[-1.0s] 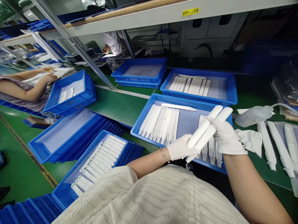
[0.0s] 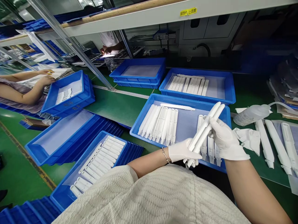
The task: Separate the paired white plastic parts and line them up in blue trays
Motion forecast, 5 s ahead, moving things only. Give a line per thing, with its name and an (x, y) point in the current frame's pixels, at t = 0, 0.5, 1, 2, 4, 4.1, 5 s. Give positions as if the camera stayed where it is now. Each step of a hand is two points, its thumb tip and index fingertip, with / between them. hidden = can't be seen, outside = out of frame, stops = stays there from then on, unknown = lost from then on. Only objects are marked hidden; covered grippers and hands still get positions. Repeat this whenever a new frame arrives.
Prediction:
left hand: (205, 159)/(199, 155) (201, 164)/(194, 160) (197, 164)/(193, 161) (197, 167)/(192, 160) (208, 159)/(201, 154) (207, 153)/(199, 153) (193, 161)/(189, 154)
right hand: (208, 118)/(204, 120) (212, 112)/(210, 115) (244, 97)/(227, 117) (210, 117)/(227, 101) (207, 116)/(210, 123) unknown

